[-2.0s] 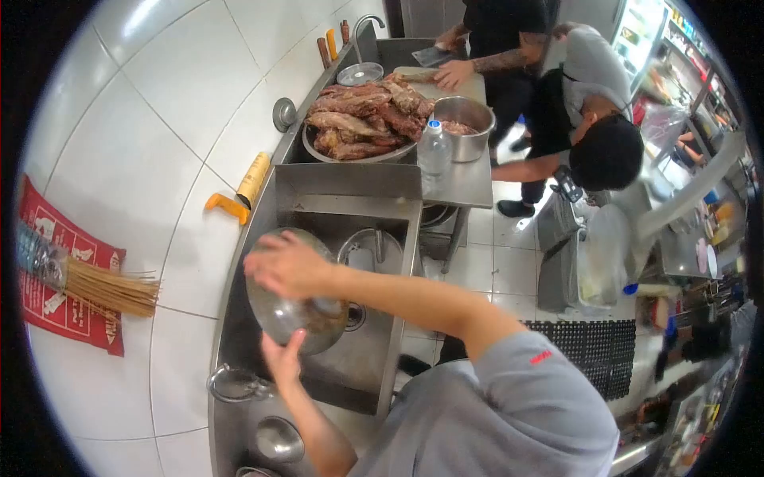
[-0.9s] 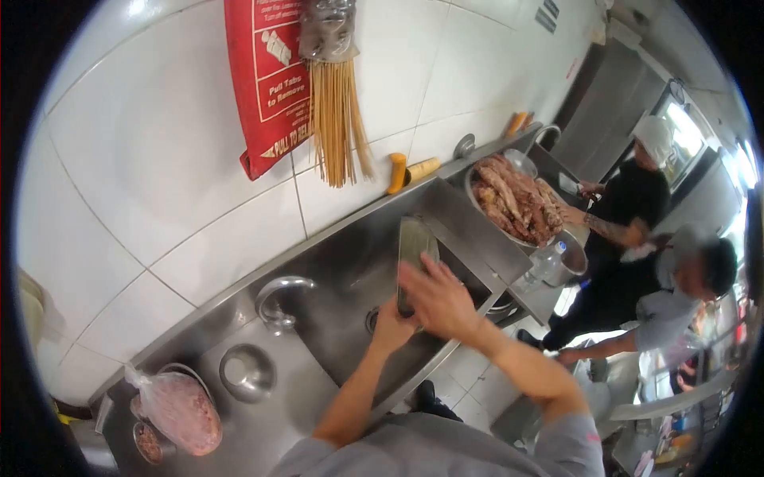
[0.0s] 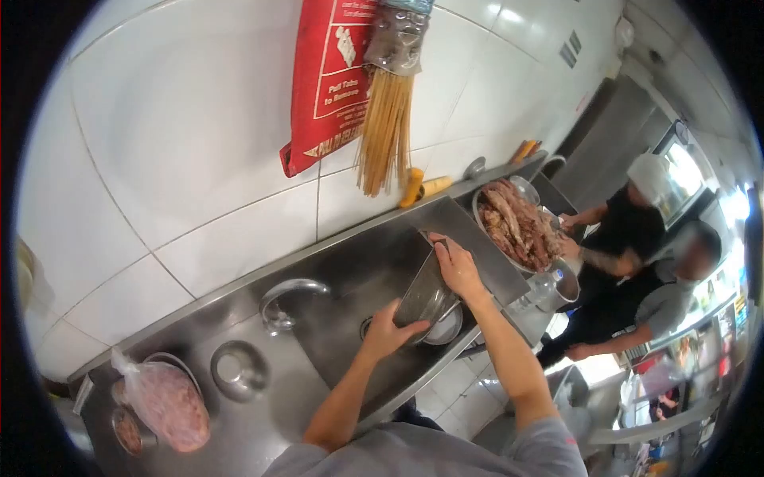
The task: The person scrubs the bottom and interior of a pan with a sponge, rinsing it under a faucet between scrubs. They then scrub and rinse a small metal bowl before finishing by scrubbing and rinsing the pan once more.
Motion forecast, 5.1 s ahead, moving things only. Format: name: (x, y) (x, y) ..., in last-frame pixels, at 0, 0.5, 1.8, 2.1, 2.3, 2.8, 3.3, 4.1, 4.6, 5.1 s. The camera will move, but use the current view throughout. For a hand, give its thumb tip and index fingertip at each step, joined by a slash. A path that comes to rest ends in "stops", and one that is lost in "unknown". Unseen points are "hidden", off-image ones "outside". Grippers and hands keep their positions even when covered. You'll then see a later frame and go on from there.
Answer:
round metal pan: (427, 295) (419, 284) (420, 276) (420, 270) (409, 298) (417, 284) (429, 280) (465, 266) (442, 262) (432, 275)
left hand: (428, 321)/(417, 305) (428, 312)/(409, 302) (427, 309)/(405, 296) (420, 314)/(400, 299) (404, 316)/(385, 312) (381, 264)/(384, 286) (407, 251)/(415, 264) (445, 251)/(443, 273) (415, 260)/(417, 280) (408, 262)/(409, 285)
right hand: (437, 243)/(433, 232) (431, 286)/(420, 266) (432, 281)/(422, 261) (421, 291)/(410, 270) (435, 249)/(430, 235) (401, 299)/(396, 280) (444, 246)/(439, 231) (469, 276)/(465, 256) (455, 276)/(447, 258) (440, 248)/(429, 235)

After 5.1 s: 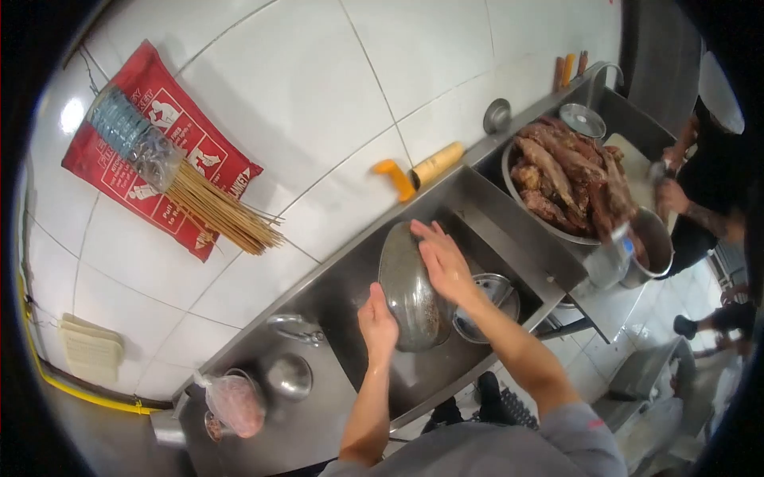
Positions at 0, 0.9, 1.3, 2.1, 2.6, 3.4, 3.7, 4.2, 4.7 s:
round metal pan: (415, 289) (384, 287) (377, 292) (376, 302) (390, 293) (411, 307) (406, 323) (411, 311) (411, 324)
left hand: (373, 282)/(392, 301) (333, 265)/(341, 274) (326, 265)/(332, 272) (327, 281)/(341, 296) (339, 279)/(355, 281) (365, 287)/(378, 304) (358, 305)/(369, 321) (352, 305)/(374, 311) (353, 302)/(380, 304)
right hand: (417, 254)/(409, 238) (379, 322)/(373, 299) (366, 317)/(378, 278) (384, 271)/(382, 245) (389, 333)/(374, 309) (417, 259)/(409, 246) (407, 288)/(399, 270) (403, 323)/(389, 302) (404, 294)/(401, 284)

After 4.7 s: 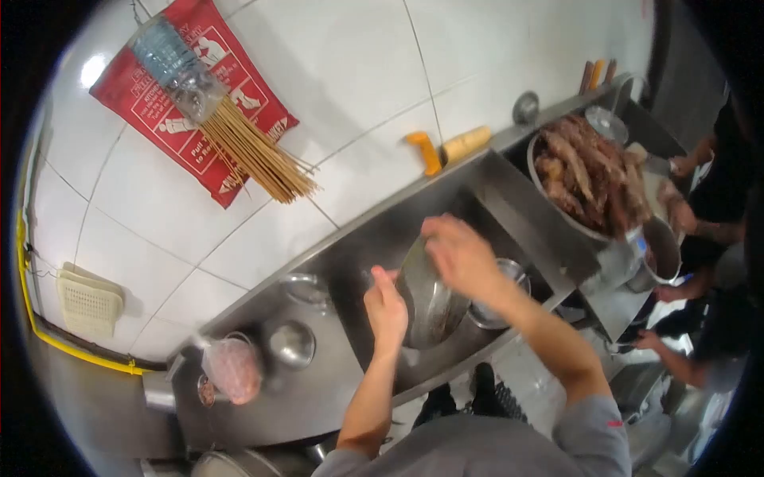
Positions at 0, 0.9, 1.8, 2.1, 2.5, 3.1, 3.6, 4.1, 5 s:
round metal pan: (431, 292) (435, 250) (437, 258) (440, 255) (438, 276) (426, 275) (422, 287) (388, 312) (386, 306)
left hand: (376, 264)/(401, 271) (455, 294)/(442, 275) (466, 299)/(448, 286) (463, 304)/(447, 285) (459, 304)/(444, 285) (447, 310)/(433, 294) (417, 324)/(404, 301) (346, 281)/(345, 303) (346, 267)/(341, 296)
right hand: (428, 261)/(426, 251) (430, 291)/(417, 275) (434, 266)/(428, 252) (432, 271)/(424, 258) (434, 246)/(422, 234) (422, 267)/(410, 255) (432, 234)/(426, 225) (422, 301)/(409, 275) (400, 306)/(378, 283)

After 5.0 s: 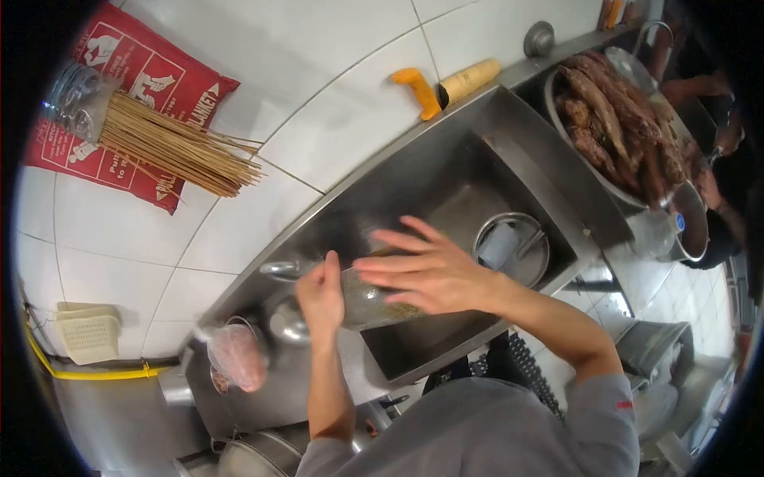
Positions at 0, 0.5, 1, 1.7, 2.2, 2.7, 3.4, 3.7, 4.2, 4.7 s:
round metal pan: (382, 296) (395, 260) (413, 244) (409, 249) (410, 249) (405, 251) (400, 254) (401, 259) (411, 259) (386, 271)
left hand: (330, 249)/(330, 283) (338, 220)/(342, 249) (340, 210)/(349, 235) (346, 216)/(351, 238) (346, 209)/(351, 230) (338, 217)/(343, 241) (333, 223)/(339, 247) (335, 229)/(341, 252) (332, 234)/(338, 257) (314, 256)/(329, 268)
right hand: (398, 298)/(369, 274) (434, 243)/(427, 209) (396, 264)/(383, 235) (402, 250)/(389, 223) (410, 218)/(404, 186) (434, 222)/(425, 197) (422, 225)/(417, 195) (434, 227)/(427, 198) (377, 268)/(367, 239) (400, 270)/(392, 243)

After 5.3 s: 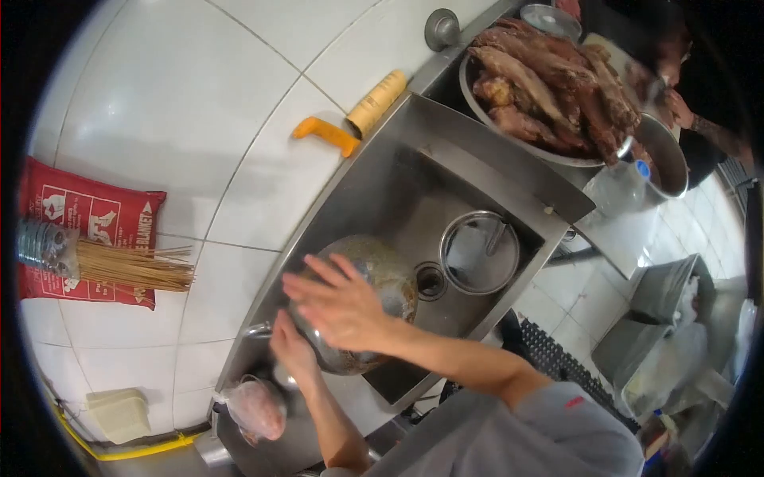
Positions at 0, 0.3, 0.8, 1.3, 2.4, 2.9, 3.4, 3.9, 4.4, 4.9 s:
round metal pan: (356, 302) (352, 311) (371, 301) (356, 319) (345, 329) (351, 335) (356, 339) (359, 338) (357, 340) (351, 337)
left hand: (279, 311)/(298, 317) (281, 316)/(300, 321) (294, 306)/(311, 316) (292, 323)/(308, 334) (284, 331)/(296, 334) (294, 342)/(308, 350) (295, 348)/(309, 353) (299, 353)/(316, 362) (298, 353)/(313, 360) (287, 351)/(300, 347)
right hand: (318, 294)/(308, 274) (358, 262)/(350, 241) (338, 314)/(318, 294) (372, 287)/(359, 273) (317, 329)/(305, 304) (343, 324)/(329, 303) (361, 302)/(352, 284) (334, 338)/(319, 324) (386, 288)/(377, 278) (336, 324)/(325, 298)

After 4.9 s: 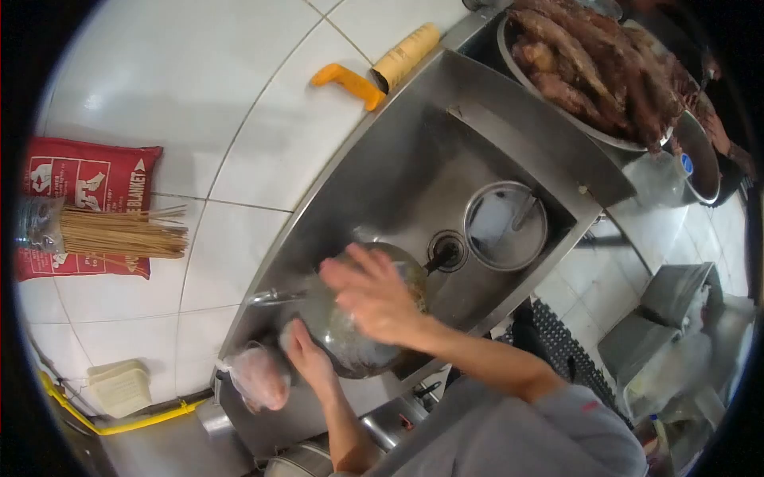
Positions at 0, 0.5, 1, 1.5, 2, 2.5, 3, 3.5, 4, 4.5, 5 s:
round metal pan: (365, 310) (355, 311) (358, 310) (355, 315) (362, 319) (362, 322) (362, 327) (376, 324) (356, 331) (346, 332) (347, 326)
left hand: (294, 322)/(308, 318) (290, 320)/(302, 314) (287, 320)/(299, 312) (293, 323)/(301, 315) (299, 333)/(318, 332) (301, 338)/(319, 341) (309, 339)/(328, 352) (317, 342)/(334, 357) (301, 332)/(298, 331) (315, 327)/(286, 317) (312, 324)/(285, 317)
right hand: (350, 295)/(339, 265) (388, 272)/(383, 247) (367, 310)/(351, 279) (366, 266)/(358, 245) (322, 308)/(310, 289) (375, 252)/(361, 250) (329, 307)/(325, 292) (400, 265)/(396, 266) (286, 291)/(294, 288) (276, 305)/(289, 294) (282, 296)/(289, 288)

